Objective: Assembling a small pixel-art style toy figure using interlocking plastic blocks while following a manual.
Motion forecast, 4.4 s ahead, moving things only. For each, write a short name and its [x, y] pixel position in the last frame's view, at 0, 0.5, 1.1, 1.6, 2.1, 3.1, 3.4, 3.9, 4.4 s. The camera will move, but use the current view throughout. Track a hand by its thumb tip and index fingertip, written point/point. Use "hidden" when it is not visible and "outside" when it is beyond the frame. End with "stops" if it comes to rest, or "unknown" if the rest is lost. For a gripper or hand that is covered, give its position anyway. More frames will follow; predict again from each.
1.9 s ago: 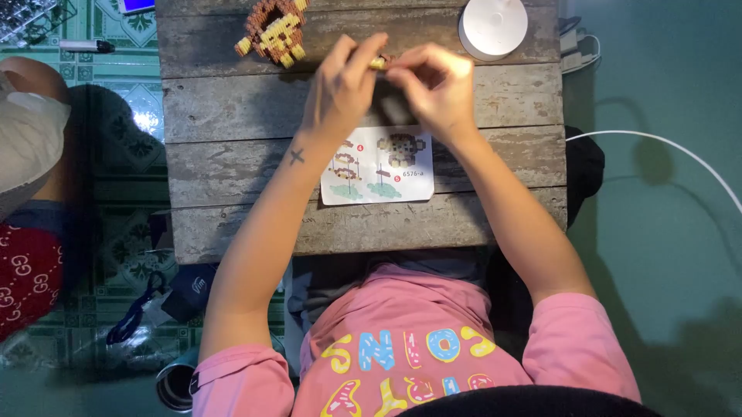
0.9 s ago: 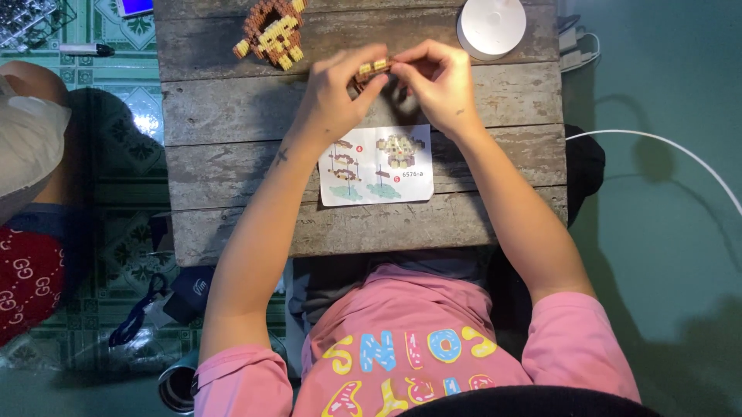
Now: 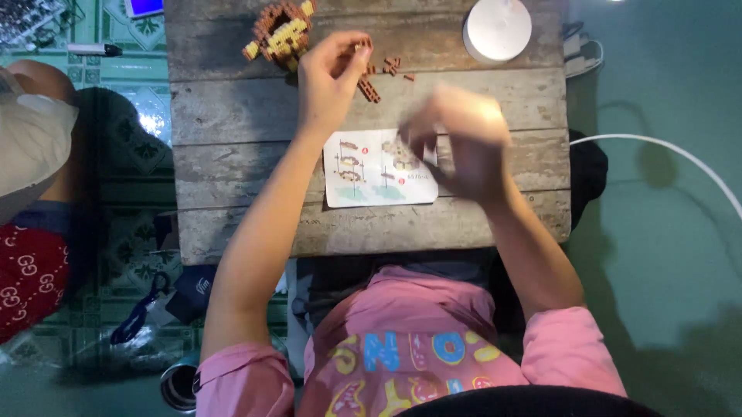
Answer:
small yellow and brown block piece: [364, 46] [366, 43] [372, 49] [368, 46] [375, 51] [386, 57] [376, 48] [387, 58] [388, 58]
left hand: [367, 50]/[371, 39] [370, 55]/[365, 25] [381, 61]/[374, 37] [370, 54]/[367, 29] [382, 60]/[375, 40] [388, 65]/[391, 49] [377, 58]/[374, 31] [388, 68]/[389, 50] [388, 67]/[389, 52]
right hand: [415, 126]/[409, 148] [447, 259]/[444, 233] [388, 62]/[390, 61] [394, 68]/[394, 58] [386, 65]/[389, 72] [391, 56]/[392, 51] [387, 62]/[391, 58] [389, 57]/[391, 52] [392, 59]/[392, 56]

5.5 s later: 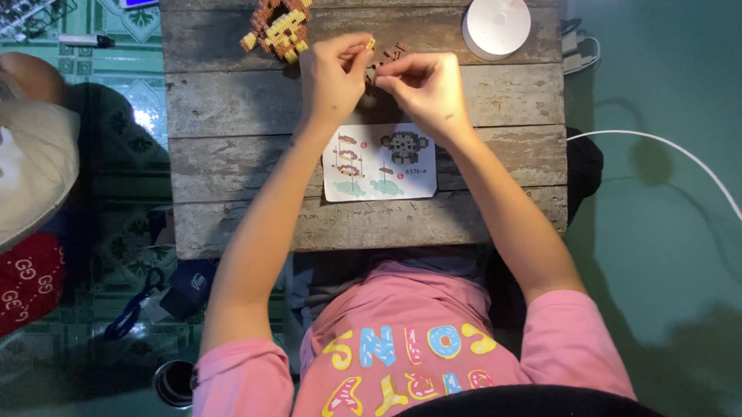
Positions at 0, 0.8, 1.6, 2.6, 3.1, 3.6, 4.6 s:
small yellow and brown block piece: [369, 44] [379, 51] [384, 50] [395, 57] [364, 39] [391, 17] [391, 22]
left hand: [372, 53]/[370, 34] [380, 56]/[379, 46] [368, 52]/[379, 50] [392, 57]/[394, 51] [372, 40]/[372, 36] [380, 9]/[382, 7] [390, 28]/[392, 12]
right hand: [377, 80]/[375, 75] [384, 61]/[385, 55] [394, 55]/[386, 47] [402, 54]/[408, 65] [421, 48]/[417, 40] [400, 14]/[397, 3] [394, 22]/[396, 20]

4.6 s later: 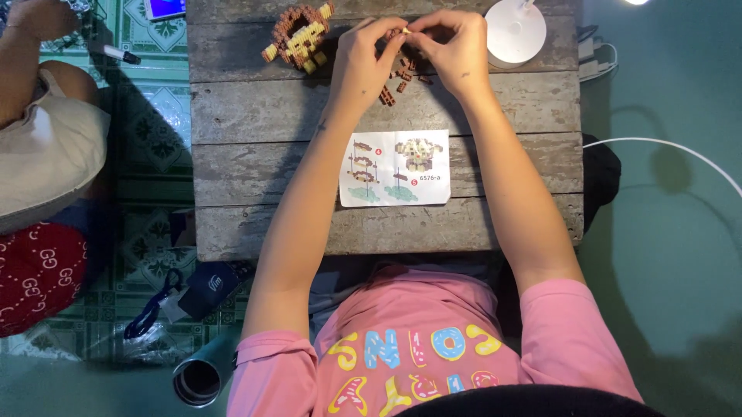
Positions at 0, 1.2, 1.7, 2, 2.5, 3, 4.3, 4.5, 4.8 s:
left hand: [402, 37]/[405, 21] [402, 33]/[404, 30] [400, 32]/[404, 27] [401, 32]/[403, 28] [402, 34]/[403, 29] [399, 34]/[401, 40] [394, 28]/[403, 26] stops

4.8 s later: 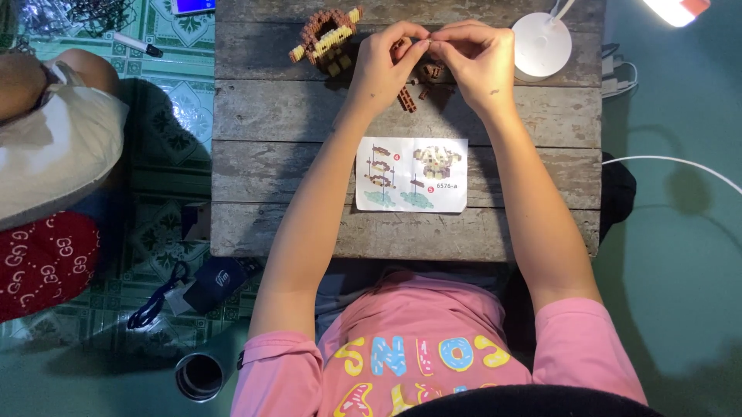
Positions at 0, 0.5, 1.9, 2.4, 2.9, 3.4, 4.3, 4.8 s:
small yellow and brown block piece: [429, 38] [430, 41] [430, 44] [442, 51] hidden hidden [444, 43] [445, 47]
left hand: [426, 44]/[428, 39] [425, 44]/[427, 43] [428, 45]/[427, 46] [414, 44]/[426, 23] [425, 46]/[423, 30] [428, 51]/[427, 51] [421, 61]/[421, 59] [426, 53]/[431, 40]
right hand: [429, 43]/[431, 39] [431, 42]/[432, 43] [430, 44]/[431, 43] [452, 50]/[446, 46] [433, 39]/[434, 40] [435, 43]/[437, 45] [444, 60]/[432, 50] [445, 48]/[446, 47]

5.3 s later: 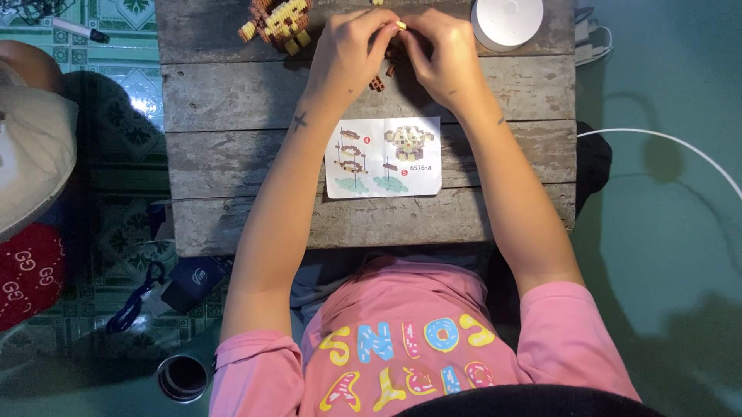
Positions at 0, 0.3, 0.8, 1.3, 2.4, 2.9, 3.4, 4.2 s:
left hand: [395, 25]/[394, 23] [396, 26]/[396, 26] [399, 30]/[399, 28] [402, 28]/[402, 27] [404, 38]/[410, 20] [403, 23]/[405, 23] [405, 22]/[404, 19] [406, 29]/[405, 26]
right hand: [404, 30]/[397, 27] [406, 29]/[411, 41] [406, 36]/[413, 52] [409, 34]/[407, 42] [413, 33]/[412, 53] [407, 23]/[408, 22] stops

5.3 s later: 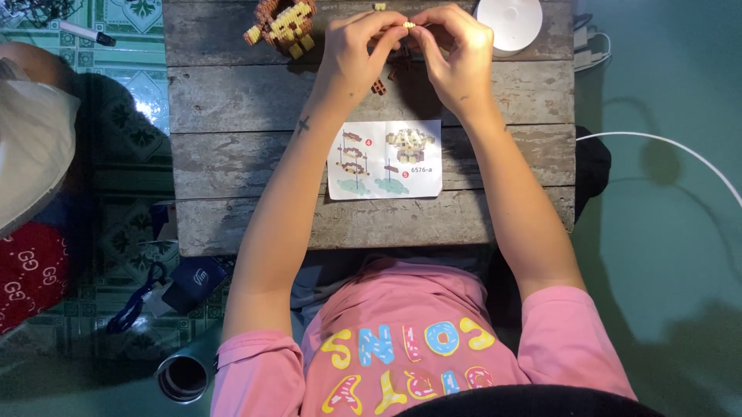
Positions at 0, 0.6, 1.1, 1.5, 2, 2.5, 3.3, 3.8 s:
small yellow and brown block piece: [409, 24] [411, 26] [414, 22] [416, 42] hidden hidden hidden [405, 22]
left hand: [406, 28]/[407, 23] [406, 30]/[410, 28] [407, 25]/[412, 17] [400, 24]/[409, 7] [398, 26]/[405, 7] [390, 23]/outside [390, 16]/[402, 3] outside
right hand: [414, 23]/[414, 26] [418, 23]/[415, 28] [416, 24]/[414, 21] [427, 50]/[422, 49] [435, 404]/[431, 400] [437, 408]/[440, 404] [481, 404]/[477, 381] [409, 27]/[415, 39]

